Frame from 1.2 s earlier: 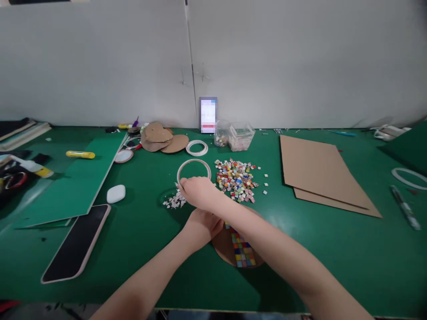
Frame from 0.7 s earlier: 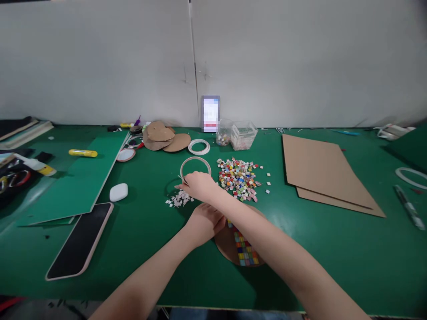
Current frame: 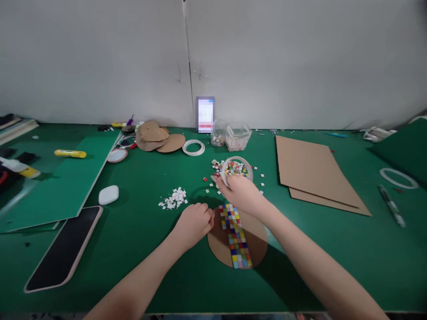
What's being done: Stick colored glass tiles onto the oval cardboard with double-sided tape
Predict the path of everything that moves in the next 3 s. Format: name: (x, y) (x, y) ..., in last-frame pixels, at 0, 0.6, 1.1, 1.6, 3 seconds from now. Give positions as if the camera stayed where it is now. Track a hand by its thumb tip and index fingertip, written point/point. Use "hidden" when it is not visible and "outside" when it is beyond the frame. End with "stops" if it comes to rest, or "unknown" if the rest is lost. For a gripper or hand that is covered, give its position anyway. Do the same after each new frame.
white double-sided tape roll: (237, 173) (250, 207) stops
right hand: (215, 180)/(222, 193) (236, 209)/(239, 219) (237, 208)/(241, 220) (235, 204)/(239, 217) (235, 210)/(242, 223)

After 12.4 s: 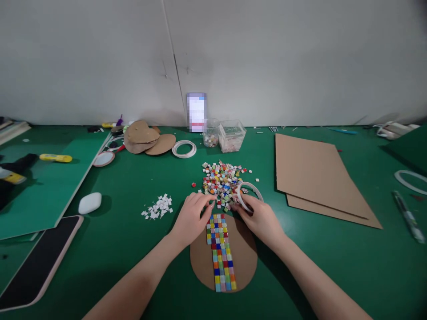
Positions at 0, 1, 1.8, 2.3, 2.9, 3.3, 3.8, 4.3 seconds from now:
white double-sided tape roll: (250, 198) (237, 208) (235, 209) (236, 209) (238, 207) (249, 201) stops
left hand: (212, 205)/(217, 202) (221, 266)/(223, 220) (218, 242)/(210, 229) (215, 242)/(209, 228) (219, 242)/(208, 225) (211, 201)/(209, 188) (211, 200)/(210, 197) (210, 199)/(207, 200)
right hand: (237, 205)/(235, 203) (229, 220)/(224, 210) (225, 220)/(222, 207) (224, 219)/(222, 207) (225, 217)/(224, 204) (238, 208)/(236, 195) stops

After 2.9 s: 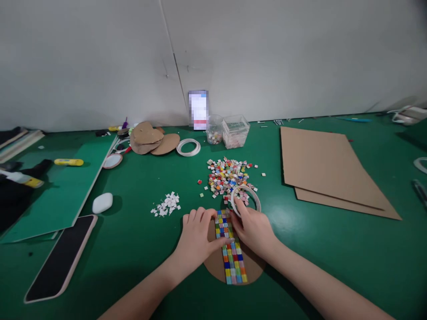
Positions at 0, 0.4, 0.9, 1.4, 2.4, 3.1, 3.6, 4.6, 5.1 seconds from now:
white double-sided tape roll: (246, 202) (256, 196) (254, 195) (257, 196) (287, 189) (259, 199) stops
left hand: (228, 237)/(216, 220) (218, 197)/(215, 184) (218, 196)/(217, 193) (216, 195)/(214, 196) (211, 197)/(213, 192) (215, 192)/(214, 187) (215, 193)/(214, 192) (203, 184)/(204, 195) (202, 184)/(206, 172)
right hand: (233, 213)/(231, 200) (245, 203)/(243, 190) (245, 202)/(242, 191) (246, 202)/(243, 189) (296, 173)/(283, 176) (266, 198)/(252, 199) (269, 198)/(249, 195) (271, 188)/(256, 200) (271, 187)/(255, 201)

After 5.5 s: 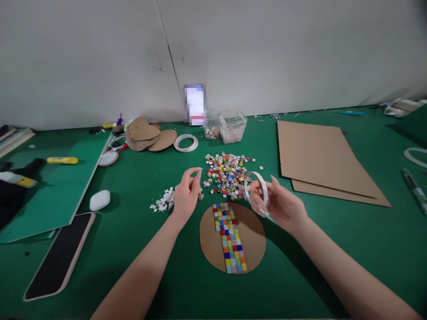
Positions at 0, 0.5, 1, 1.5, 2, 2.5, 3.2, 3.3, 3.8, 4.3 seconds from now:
white double-sided tape roll: (256, 190) (257, 190) (260, 186) (274, 196) (263, 193) (259, 191) (316, 199) (307, 197) (272, 173) (270, 174)
left hand: (198, 176)/(200, 170) (206, 182)/(203, 173) (203, 182)/(204, 171) (214, 192)/(214, 183) (219, 196)/(222, 190) (219, 195)/(221, 188) (206, 184)/(206, 179) (206, 184)/(207, 179) (208, 188)/(209, 181) (202, 183)/(204, 180)
right hand: (269, 179)/(253, 192) (271, 178)/(252, 188) (271, 179)/(251, 177) (280, 176)/(267, 177) (236, 202)/(232, 195) (233, 198)/(231, 195) (283, 192)/(281, 175) (280, 193)/(277, 178) (256, 172)/(251, 164) (244, 181)/(248, 180)

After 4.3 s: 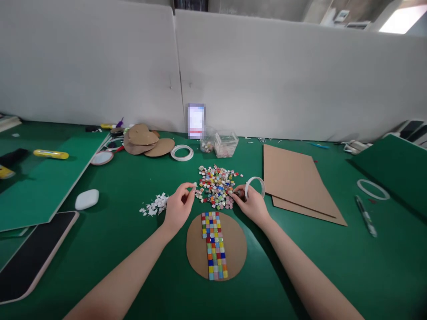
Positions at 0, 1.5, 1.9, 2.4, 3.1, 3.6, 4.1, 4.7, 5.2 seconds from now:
white double-sided tape roll: (255, 189) (253, 187) (252, 188) (250, 189) (245, 193) (239, 196) (247, 192) (253, 188) (252, 189)
left hand: (195, 191)/(196, 189) (199, 196)/(201, 195) (200, 196)/(201, 196) (211, 215)/(213, 197) (217, 236)/(218, 205) (216, 234)/(215, 207) (208, 209)/(209, 197) stops
right hand: (232, 193)/(236, 193) (242, 188)/(242, 190) (245, 189)/(243, 191) (245, 189)/(239, 187) (241, 197)/(236, 189) (234, 202)/(229, 193) (244, 196)/(238, 188) (249, 193)/(244, 184) (249, 194)/(244, 188)

